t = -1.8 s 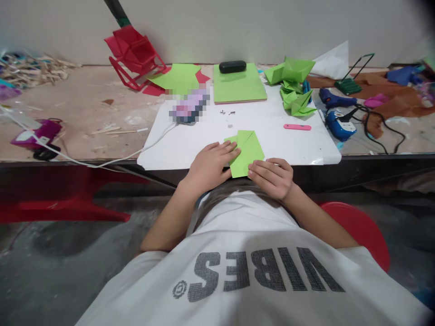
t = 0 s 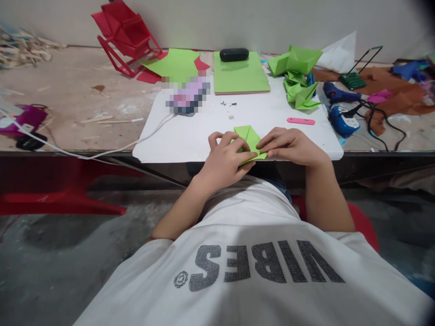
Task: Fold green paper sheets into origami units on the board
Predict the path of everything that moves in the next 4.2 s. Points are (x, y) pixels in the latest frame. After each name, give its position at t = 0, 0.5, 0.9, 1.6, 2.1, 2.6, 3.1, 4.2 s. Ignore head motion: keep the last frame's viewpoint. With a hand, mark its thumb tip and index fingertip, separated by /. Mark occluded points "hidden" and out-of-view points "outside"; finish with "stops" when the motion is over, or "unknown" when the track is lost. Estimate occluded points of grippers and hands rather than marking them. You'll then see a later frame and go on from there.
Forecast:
folded green origami paper: (249, 142) (247, 140) (247, 140) (247, 137) (247, 136) (247, 136) (244, 135) (242, 134)
left hand: (252, 159)/(256, 157) (245, 151)/(245, 155) (243, 148)/(235, 156) (236, 148)/(236, 150) (231, 148)/(240, 146) (242, 147)/(243, 148) (238, 152)/(243, 151) (253, 173)/(249, 151)
right hand: (263, 157)/(259, 154) (261, 155)/(260, 152) (262, 149)/(261, 148) (262, 145)/(259, 145) (263, 143)/(255, 144) stops

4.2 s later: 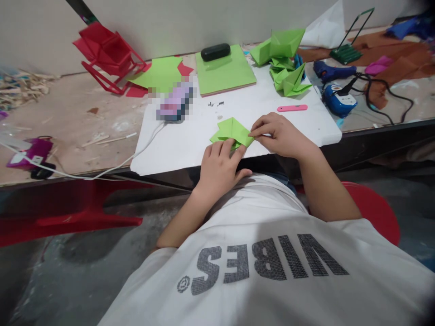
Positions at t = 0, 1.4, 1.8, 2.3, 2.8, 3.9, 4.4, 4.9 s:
folded green origami paper: (233, 132) (229, 130) (231, 131) (233, 132) (233, 135) (216, 81) (225, 102) (224, 112)
left hand: (250, 170)/(243, 148) (239, 163)/(234, 152) (238, 166)/(234, 138) (247, 167)/(239, 133) (242, 159)/(233, 136) (215, 59)/(217, 57) (224, 85)/(222, 84) (227, 92)/(224, 96)
right hand: (254, 137)/(245, 140) (240, 153)/(235, 134) (234, 160)/(238, 133) (241, 157)/(245, 135) (247, 146)/(245, 143) (225, 62)/(219, 71) (232, 81)/(229, 85) (234, 102)/(229, 101)

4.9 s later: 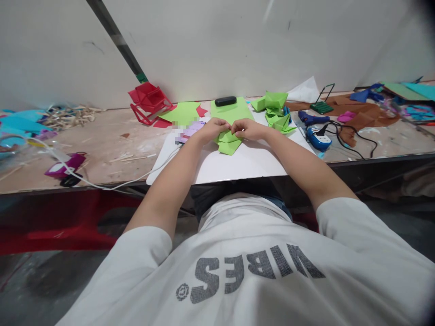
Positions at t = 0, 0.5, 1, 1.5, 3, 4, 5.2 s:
folded green origami paper: (228, 142) (232, 141) (237, 139) (233, 138) (231, 130) (231, 126) (231, 123)
left hand: (232, 128)/(229, 131) (234, 128)/(229, 132) (234, 133)/(231, 129) (229, 127)/(227, 124) (235, 127)/(229, 123) (232, 125)/(227, 121) (235, 116)/(225, 123)
right hand: (237, 136)/(233, 135) (234, 133)/(236, 131) (238, 125)/(237, 124) (237, 124)/(236, 123) (232, 111)/(235, 110) (231, 112)/(240, 119) unknown

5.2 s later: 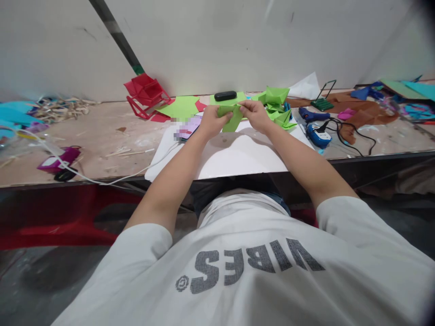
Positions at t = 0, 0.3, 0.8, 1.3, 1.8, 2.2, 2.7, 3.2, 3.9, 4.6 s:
folded green origami paper: (231, 118) (232, 118) (233, 117) (234, 116) (234, 116) (235, 117) (236, 117) (235, 116) (236, 118) (239, 123)
left hand: (236, 111)/(225, 118) (226, 103)/(216, 117) (229, 102)/(224, 112) (234, 105)/(228, 111) (236, 110)/(227, 112) (235, 112)/(227, 113) (239, 109)/(227, 117) (239, 107)/(224, 114) (238, 109)/(230, 107) (242, 108)/(235, 113)

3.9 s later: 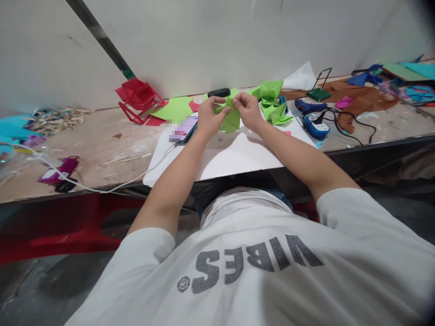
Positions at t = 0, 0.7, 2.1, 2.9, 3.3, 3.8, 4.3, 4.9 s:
folded green origami paper: (230, 115) (233, 120) (235, 116) (234, 108) (230, 108) (231, 109) (234, 110) (227, 102)
left hand: (232, 106)/(224, 105) (235, 105)/(229, 110) (235, 117)/(230, 114) (233, 110)/(229, 110) (230, 102)/(226, 108) (232, 106)/(227, 110) (233, 116)/(228, 113) (223, 101)/(217, 102)
right hand: (227, 95)/(232, 105) (227, 97)/(233, 105) (229, 94)/(236, 103) (234, 85)/(238, 87) (227, 95)/(231, 104) (230, 98)/(236, 101) (231, 94)/(241, 99) (234, 94)/(244, 98)

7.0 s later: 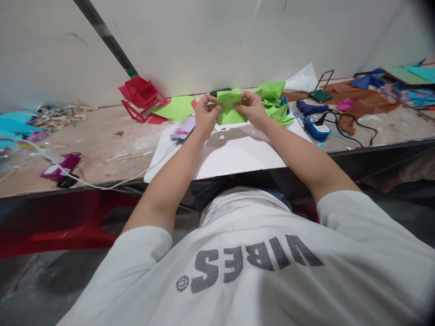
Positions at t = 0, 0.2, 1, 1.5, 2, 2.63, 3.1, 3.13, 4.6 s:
right hand: (225, 104)/(238, 101) (226, 101)/(239, 102) (224, 108)/(235, 107) (225, 110)/(234, 106) (236, 108)/(238, 105) (225, 109)/(237, 98) (227, 114)/(232, 105) (227, 114)/(233, 106) (229, 108)/(241, 109)

